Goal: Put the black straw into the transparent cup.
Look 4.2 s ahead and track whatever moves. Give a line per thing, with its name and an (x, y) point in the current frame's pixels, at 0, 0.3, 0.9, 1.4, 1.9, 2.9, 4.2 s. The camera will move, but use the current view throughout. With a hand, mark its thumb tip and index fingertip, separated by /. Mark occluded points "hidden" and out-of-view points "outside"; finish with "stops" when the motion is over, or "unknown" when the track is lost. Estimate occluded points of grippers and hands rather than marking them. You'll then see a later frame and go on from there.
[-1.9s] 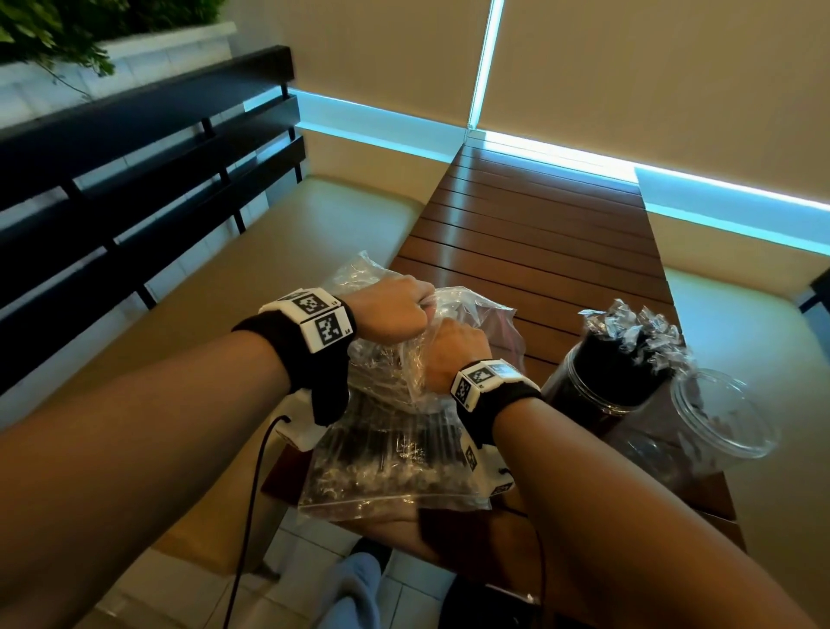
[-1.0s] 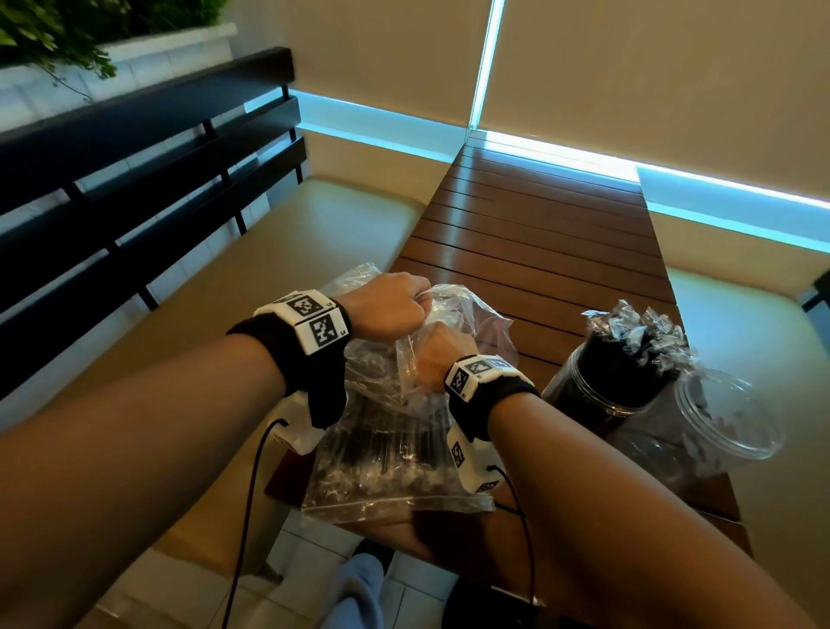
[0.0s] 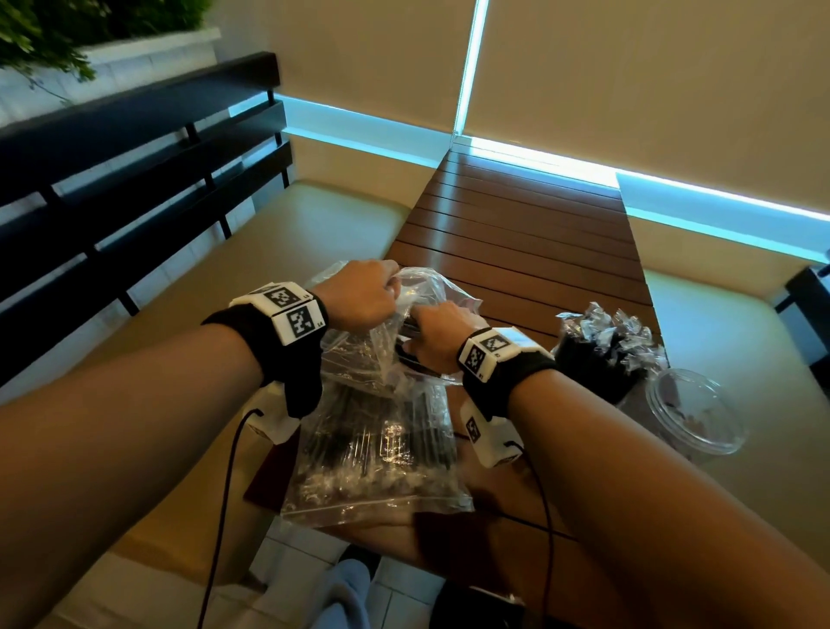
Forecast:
open clear plastic bag of straws: (383, 337) (385, 334) (385, 336) (381, 339) (382, 340) (343, 293) (338, 318)
left hand: (388, 284)/(394, 292) (396, 283)/(400, 291) (400, 285)/(399, 296) (400, 289)/(398, 300) (407, 289)/(402, 299) (436, 366)/(453, 352) (404, 378)/(392, 359)
right hand: (404, 341)/(415, 333) (451, 333)/(444, 331) (436, 322)/(427, 312) (427, 325)/(427, 321) (412, 331)/(409, 324) (422, 384)/(413, 353) (438, 348)/(436, 355)

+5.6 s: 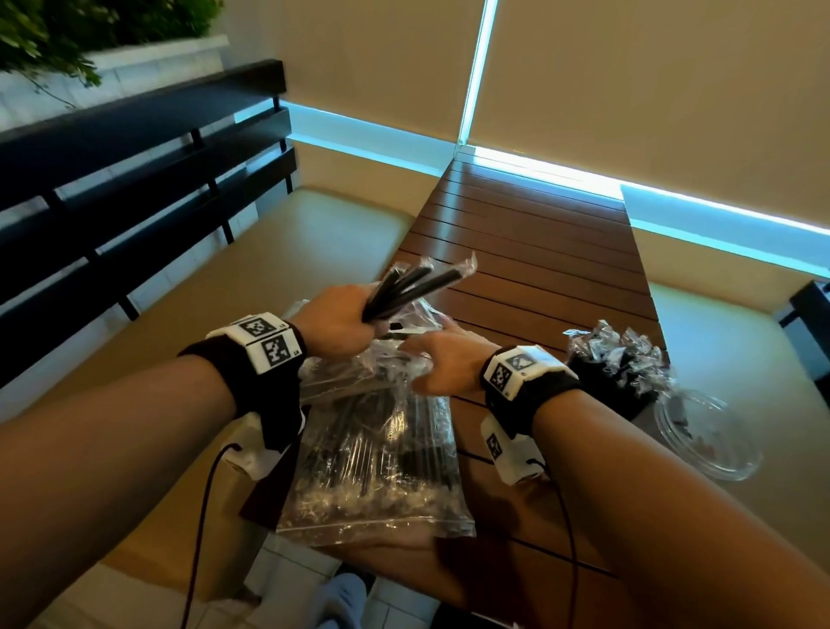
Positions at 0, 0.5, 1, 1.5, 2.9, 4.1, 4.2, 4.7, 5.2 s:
open clear plastic bag of straws: (370, 366) (414, 358) (403, 373) (429, 330) stops
bunch of wrapped black straws: (396, 293) (506, 187) (434, 122) (492, 122) (758, 292) (688, 313) (672, 324) (622, 377) hidden
left hand: (388, 328)/(396, 312) (527, 198)/(529, 209) (462, 104)/(465, 108) (544, 121)/(543, 120) (645, 404)/(662, 305) (582, 388)/(610, 346) (578, 383)/(608, 344) (588, 381)/(617, 344) (524, 310)/(536, 297)
right hand: (413, 385)/(402, 365) (459, 358)/(457, 362) (473, 338)/(460, 323) (443, 302)/(462, 296) (818, 152)/outside (714, 207)/(723, 231) (683, 236)/(690, 255) (674, 280)/(710, 251) (614, 333)/(615, 323)

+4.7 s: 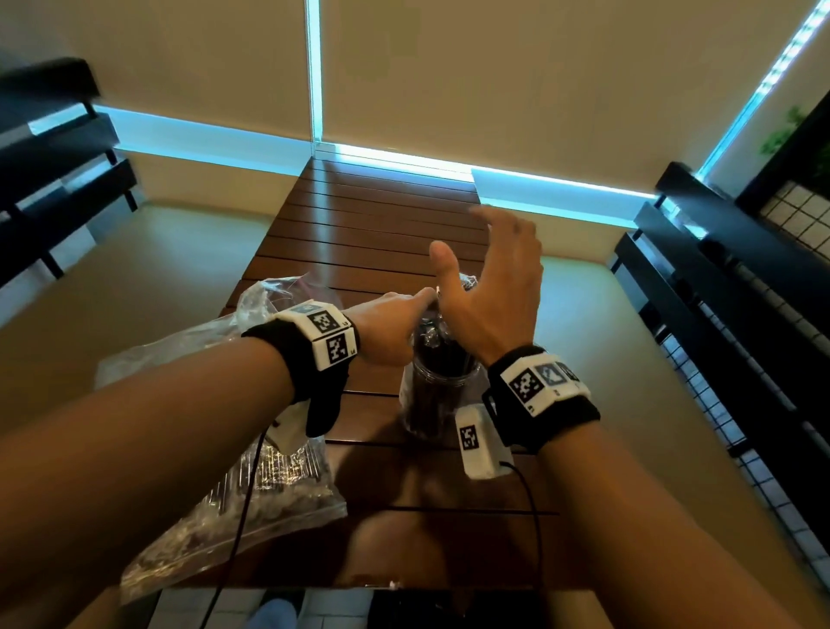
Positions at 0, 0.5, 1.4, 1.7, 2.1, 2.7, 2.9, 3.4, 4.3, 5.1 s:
open clear plastic bag of straws: (227, 332) (227, 332) (220, 367) (199, 355) (176, 354) (178, 359) (185, 357) (183, 358) (168, 354) (208, 354)
left hand: (415, 348)/(437, 310) (346, 294)/(359, 280) (227, 328)/(227, 336) (218, 322)/(218, 337) (205, 325)/(211, 338) (186, 336)/(198, 346) (195, 333)/(205, 342) (192, 333)/(208, 347) (191, 334)/(205, 345) (220, 366)/(246, 349)
right hand: (438, 245)/(467, 217) (427, 300)/(436, 291) (304, 358)/(301, 354) (261, 320)/(275, 339) (261, 344)/(269, 353) (266, 345)/(255, 358) (248, 333)/(241, 344) (245, 344)/(239, 358) (235, 379)/(248, 369) (250, 397)/(258, 369)

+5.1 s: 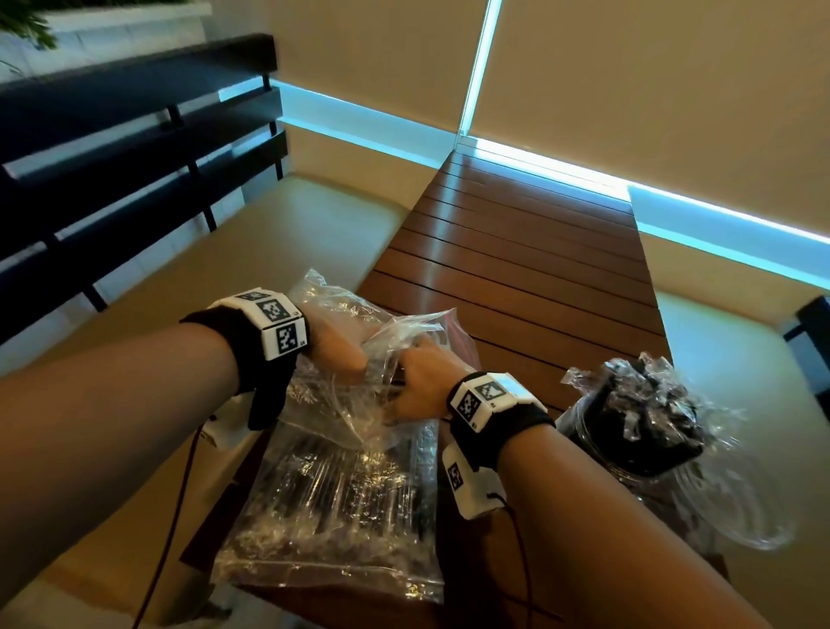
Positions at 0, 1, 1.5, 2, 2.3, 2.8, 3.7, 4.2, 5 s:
open clear plastic bag of straws: (363, 376) (348, 388) (383, 391) (524, 497) stops
bunch of wrapped black straws: hidden (396, 386) (479, 353) (715, 225) (673, 184) outside (649, 290) (641, 341) (739, 343)
left hand: (356, 376)/(382, 360) (389, 336)/(402, 327) (421, 312)/(419, 318) (526, 330)/(520, 300) (829, 150)/(761, 192) outside (718, 273)/(690, 290) (705, 352)/(668, 357) outside/(786, 269)
right hand: (376, 415)/(386, 381) (382, 400)/(400, 381) (527, 360)/(549, 348) (797, 291)/outside (673, 308)/(709, 301) (610, 364)/(644, 352) (577, 418)/(647, 355) (603, 422)/(653, 368) (616, 393)/(635, 398)

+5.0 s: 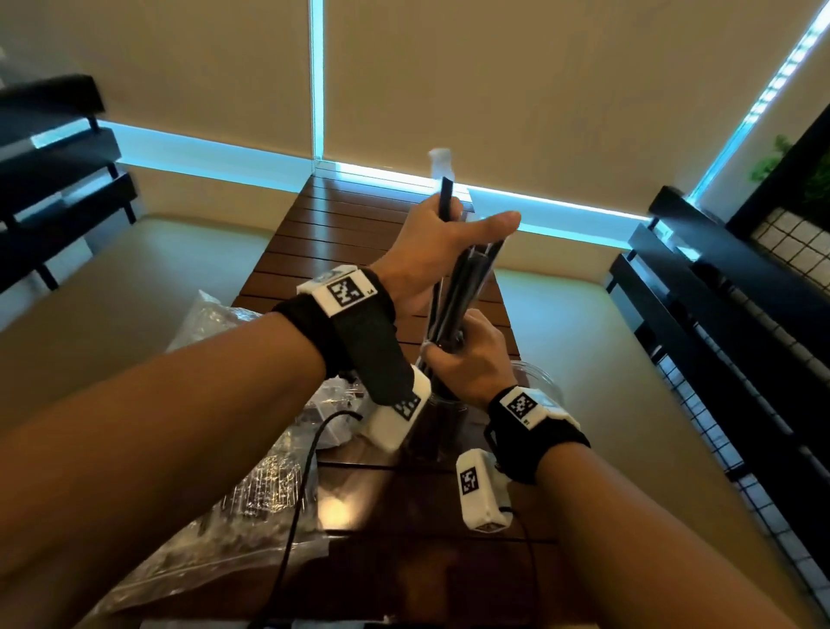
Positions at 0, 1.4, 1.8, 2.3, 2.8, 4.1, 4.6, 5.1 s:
open clear plastic bag of straws: (266, 389) (266, 389) (266, 389) (233, 379) (215, 381) (216, 386) (222, 389) (270, 373)
bunch of wrapped black straws: hidden hidden hidden hidden hidden (275, 379) (300, 344) (368, 284)
left hand: (508, 222)/(462, 231) (460, 334)/(457, 303) (426, 326)/(419, 298) (244, 387)/(252, 334) (190, 392)/(220, 358) (267, 332)/(281, 324) (268, 335)/(270, 329) (308, 308)/(298, 323)
right hand: (423, 343)/(435, 343) (421, 352)/(433, 314) (394, 357)/(447, 301) (340, 395)/(337, 380) (285, 408)/(289, 354) (281, 377)/(285, 364) (339, 325)/(342, 322) (443, 264)/(448, 266)

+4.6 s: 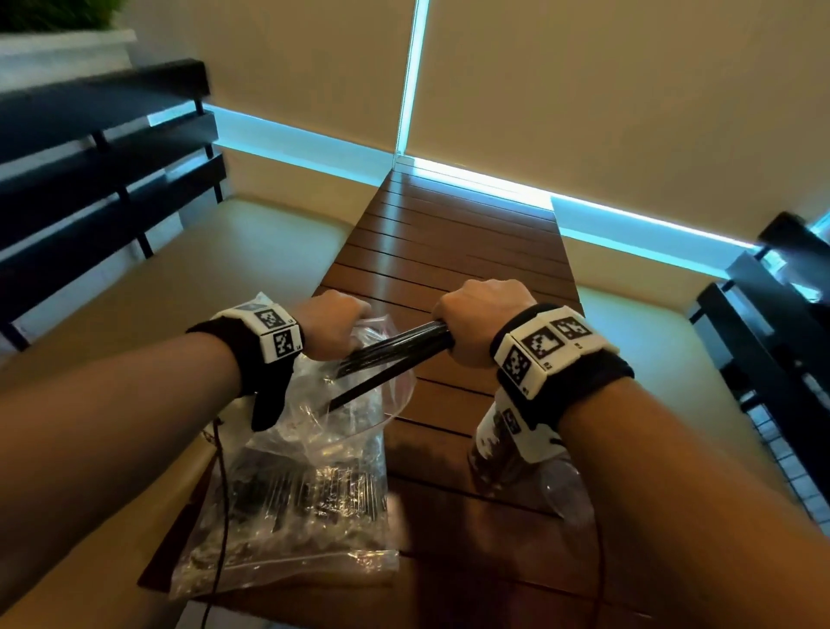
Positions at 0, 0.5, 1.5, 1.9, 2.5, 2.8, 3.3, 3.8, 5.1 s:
open clear plastic bag of straws: (331, 396) (379, 384) (461, 522) stops
bunch of wrapped black straws: (399, 353) (488, 301) (538, 56) (583, 156) (613, 146) (563, 238) (516, 287) (493, 278) (496, 270)
left hand: (361, 336)/(361, 329) (404, 313)/(391, 327) (625, 56)/(583, 65) (563, 201)/(579, 183) (618, 180)/(620, 182) (615, 248)/(583, 256) (568, 289)/(529, 301) (545, 250)/(519, 261) (536, 258)/(516, 271)
right hand: (442, 338)/(445, 335) (580, 289)/(584, 292) (472, 236)/(511, 205) outside outside/(790, 79) (534, 443)/(580, 329) (487, 378)/(532, 340) (495, 359)/(530, 338) (486, 356)/(532, 326)

